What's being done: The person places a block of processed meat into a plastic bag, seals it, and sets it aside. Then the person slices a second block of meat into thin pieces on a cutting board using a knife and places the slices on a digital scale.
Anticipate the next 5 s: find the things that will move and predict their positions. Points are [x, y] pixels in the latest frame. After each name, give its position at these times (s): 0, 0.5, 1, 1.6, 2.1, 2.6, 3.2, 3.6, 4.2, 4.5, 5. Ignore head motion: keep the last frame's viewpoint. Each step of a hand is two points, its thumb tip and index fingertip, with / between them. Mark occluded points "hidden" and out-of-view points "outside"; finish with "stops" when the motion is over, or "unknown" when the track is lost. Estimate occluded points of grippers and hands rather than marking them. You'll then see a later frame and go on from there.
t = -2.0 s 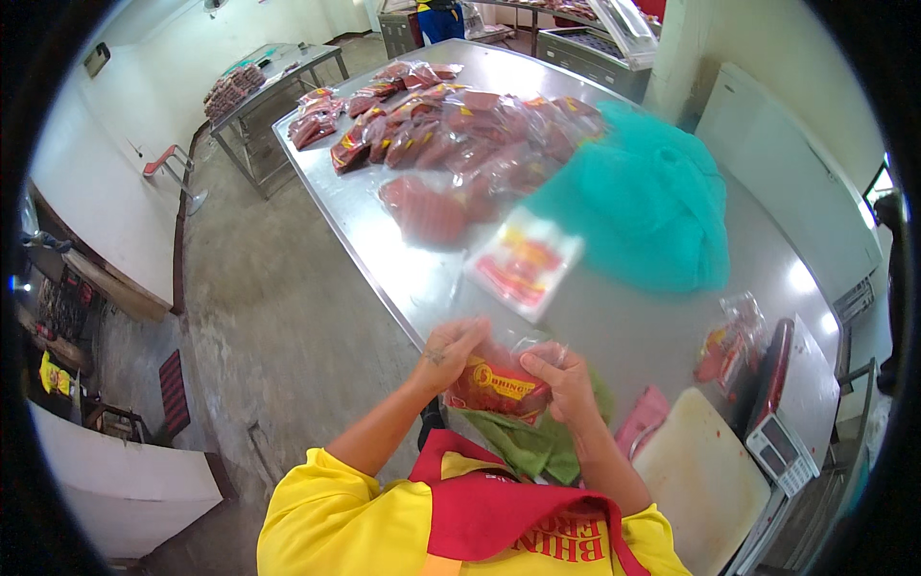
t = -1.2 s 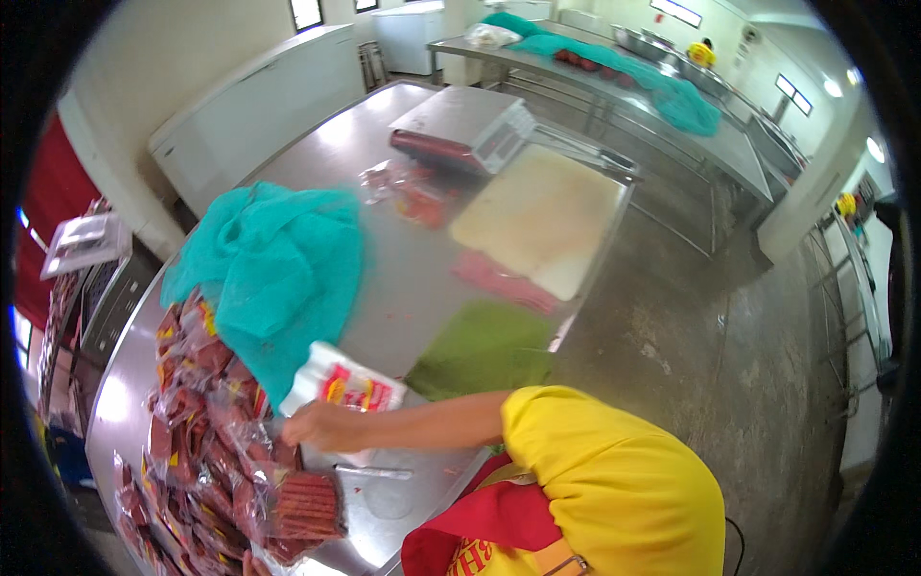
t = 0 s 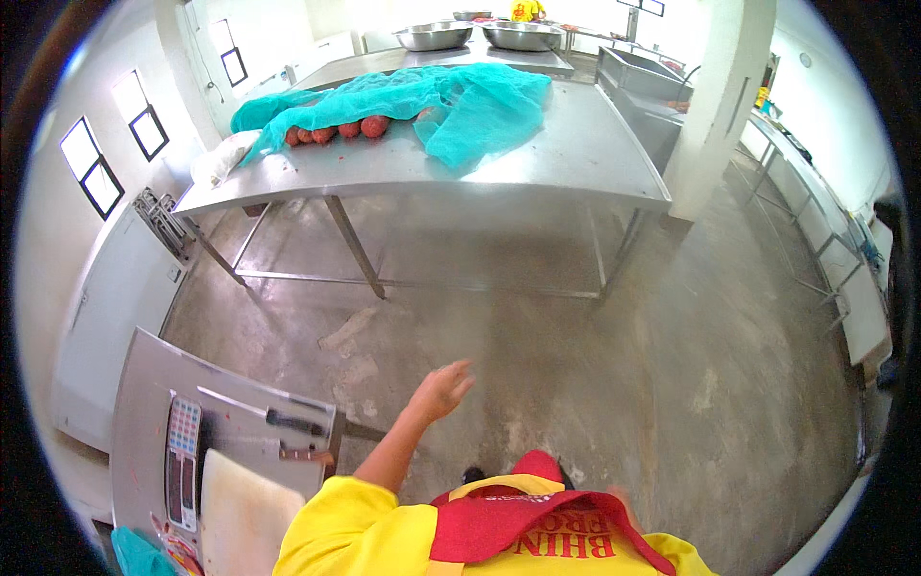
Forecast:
large teal mesh cover: [424, 101] [424, 101] [431, 102] [438, 104] [438, 104] [438, 104] [438, 104] [424, 110] [381, 106] stops
reddish processed meat loaf: hidden hidden hidden hidden hidden hidden hidden [524, 90] [537, 99] [558, 100] [663, 132]
left hand: [468, 384]/[466, 366] [457, 171]/[448, 161] [411, 135]/[408, 135] [393, 173]/[384, 186] [516, 163]/[501, 161] [608, 139]/[597, 135] [550, 101]/[547, 118] [491, 72]/[491, 81] [529, 91]/[521, 105] [547, 93]/[544, 102] [659, 122]/[659, 133]
right hand: [597, 500]/[603, 493] [577, 257]/[579, 254] [546, 174]/[551, 168] [704, 260]/[706, 264] [699, 315]/[701, 315] [700, 268]/[702, 269] [595, 104]/[585, 107] [520, 64]/[511, 69] [530, 90]/[514, 93] [559, 86]/[552, 95] [667, 121]/[667, 131]

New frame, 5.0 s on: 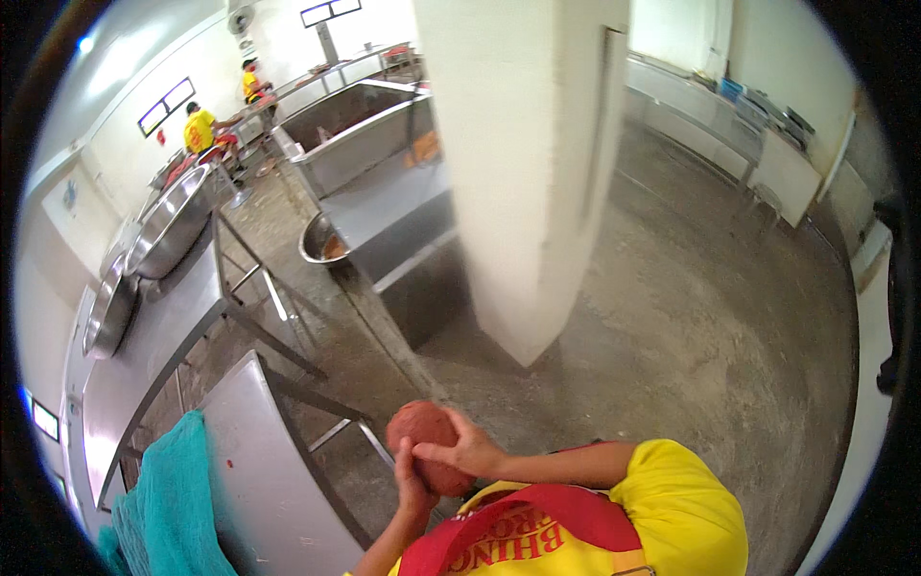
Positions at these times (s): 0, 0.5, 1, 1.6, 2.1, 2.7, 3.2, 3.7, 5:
reddish processed meat loaf: [429, 446] [749, 398] [810, 419] hidden hidden hidden hidden hidden hidden
left hand: [404, 443]/[420, 426] [747, 373]/[740, 387] [824, 397]/[811, 416] unknown
right hand: [421, 450]/[434, 414] [770, 400]/[767, 387] [699, 554]/[687, 564] outside unknown

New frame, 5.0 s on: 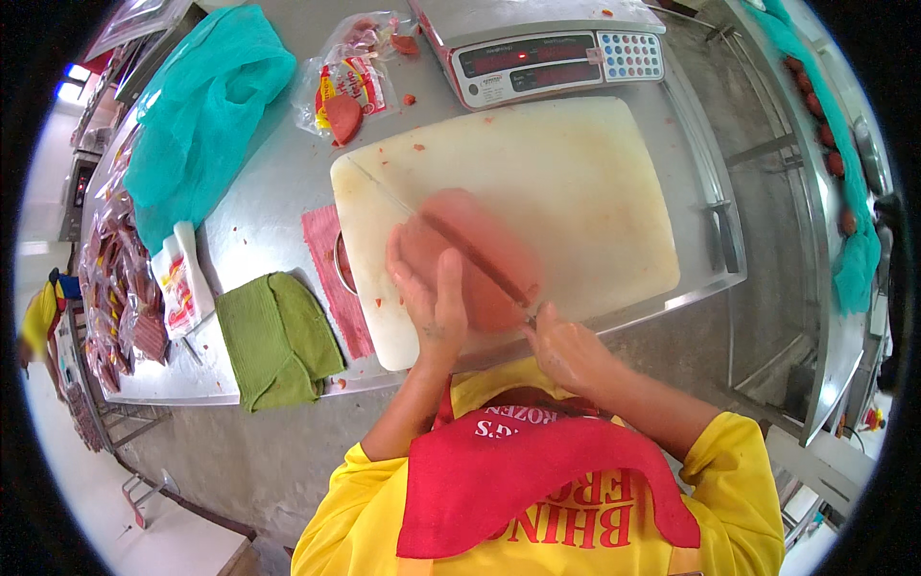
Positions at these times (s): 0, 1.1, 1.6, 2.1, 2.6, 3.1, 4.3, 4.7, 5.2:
reddish processed meat loaf: [463, 265] [439, 299] [447, 288] [443, 292] [435, 290] [440, 293] [422, 316] stops
long kitchen knife: [463, 252] [550, 257] [537, 291] [541, 307] [514, 313] [494, 299] [582, 208] [603, 217] [627, 215]
left hand: [448, 252]/[400, 227] [428, 334]/[423, 294] [476, 307]/[431, 255] [462, 328]/[420, 256] [461, 303]/[428, 262] [465, 306]/[433, 266] [444, 194]/[445, 154] [383, 84]/[373, 75] [349, 110]/[336, 113]
right hand: [529, 330]/[549, 326] [601, 323]/[618, 310] [601, 355]/[618, 343] [606, 377]/[622, 365] [588, 391]/[606, 377] [569, 375]/[590, 367] [613, 339]/[616, 336] [619, 348]/[625, 348] [635, 340]/[636, 345]

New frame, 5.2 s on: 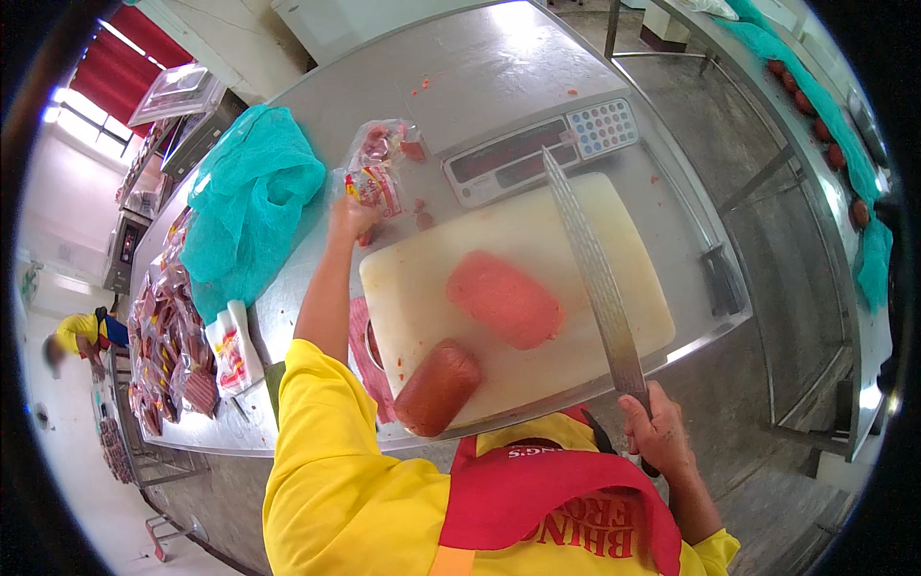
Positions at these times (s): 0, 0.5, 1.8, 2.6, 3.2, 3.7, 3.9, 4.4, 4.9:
long kitchen knife: [602, 288] [634, 234] [515, 410] [486, 403] [460, 366] [452, 378] [450, 372] [477, 326] [502, 354]
half-round meat slice: [364, 230] [456, 103] [456, 103] [456, 103] [456, 103] [456, 103] [456, 103] [456, 103] hidden
left hand: [375, 211]/[364, 213] [362, 103]/[354, 107] [458, 386]/[450, 366] [451, 391]/[436, 373] [452, 390]/[436, 370] [448, 388]/[435, 373] [450, 389]/[436, 374] [443, 358]/[444, 316] [440, 358]/[445, 327]
right hand: [625, 399]/[630, 403] [669, 344]/[671, 356] [602, 476]/[624, 467] [581, 474]/[598, 463] [517, 418]/[537, 410] [525, 439]/[546, 434] [501, 419]/[523, 413] [533, 403]/[556, 397] [571, 445]/[595, 438]

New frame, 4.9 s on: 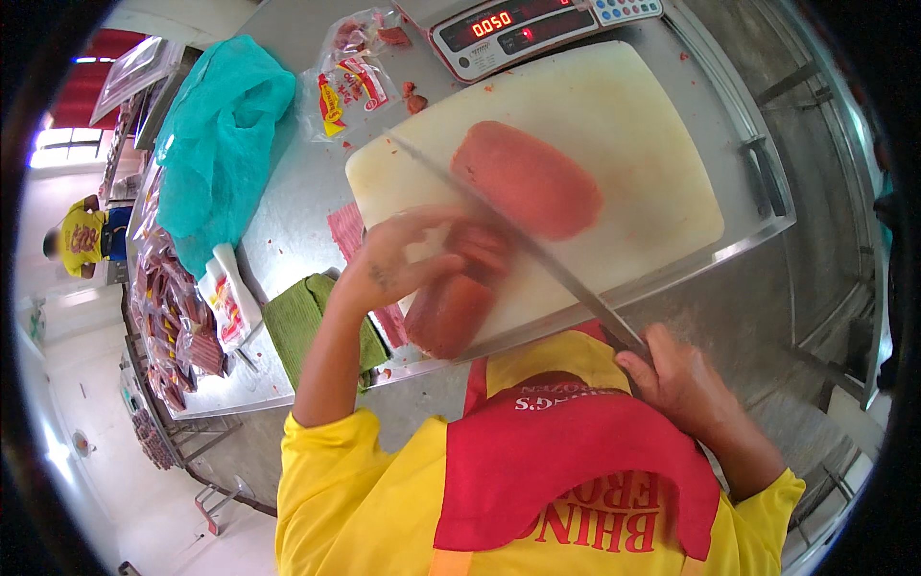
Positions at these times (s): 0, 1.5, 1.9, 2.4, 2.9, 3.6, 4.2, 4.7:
long kitchen knife: [530, 249] [494, 327] [448, 283] [476, 319] [449, 291] [452, 305] [512, 240] [605, 245]
stack of meat slices: [479, 248] [475, 258] [475, 258] [475, 258] [475, 258] [475, 258] [473, 260] [461, 239]
left hand: [453, 262]/[455, 223] [466, 318]/[444, 299] [465, 312]/[448, 299] [462, 318]/[441, 303] [459, 319]/[443, 307] [462, 321]/[443, 310] [440, 284]/[474, 237] [440, 276]/[500, 239]
right hand: [621, 361]/[647, 351] [601, 406]/[624, 398] [524, 340]/[549, 331] [582, 403]/[610, 393] [522, 348]/[548, 337] [534, 368]/[559, 359] [584, 367]/[612, 352] [627, 379]/[639, 371]

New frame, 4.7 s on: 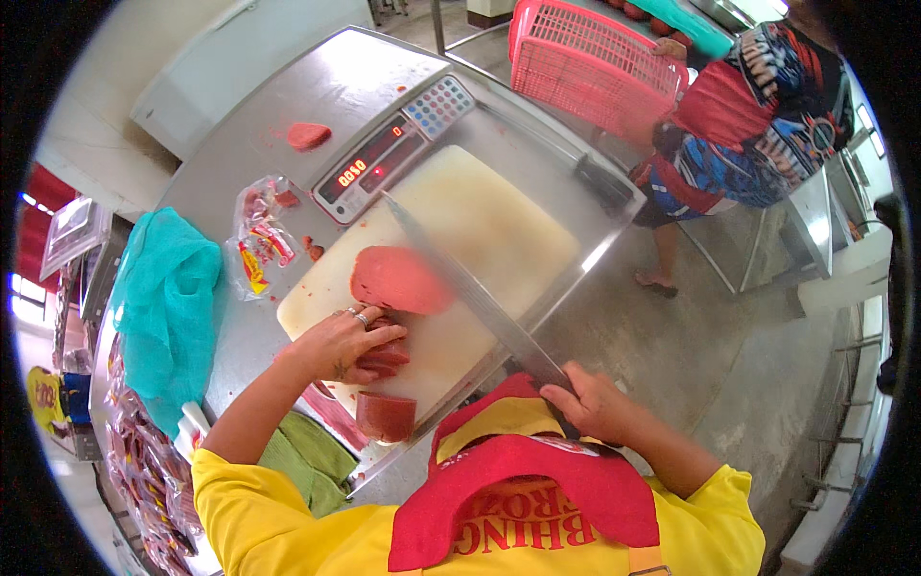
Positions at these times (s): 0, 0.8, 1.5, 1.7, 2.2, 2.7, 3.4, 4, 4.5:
reddish processed meat loaf: [386, 416] [386, 416] [386, 416] [386, 416] [392, 390] [385, 389] [386, 371] stops
long kitchen knife: [482, 305] [531, 156] [500, 185] [428, 266] [423, 355] [449, 395] [394, 364] [516, 190] [536, 152]
stack of meat slices: [381, 348] [312, 114] [343, 103] stops
half-round meat slice: hidden hidden hidden hidden hidden [396, 375] [396, 375] [300, 258] [307, 133]
left hand: [373, 380]/[407, 335] [320, 144]/[327, 101] [306, 368]/[262, 337] [413, 441]/[339, 420] [429, 391]/[363, 375] [408, 391]/[379, 378] [356, 376]/[336, 367] [305, 268]/[300, 261] [262, 197]/[241, 201]
right hand: [547, 393]/[560, 385] [590, 244]/[593, 255] [580, 259]/[586, 266] [537, 316]/[548, 309] [521, 388]/[538, 367] [569, 418]/[586, 398] [472, 388]/[491, 375] [582, 258]/[593, 266] [605, 222]/[610, 233]

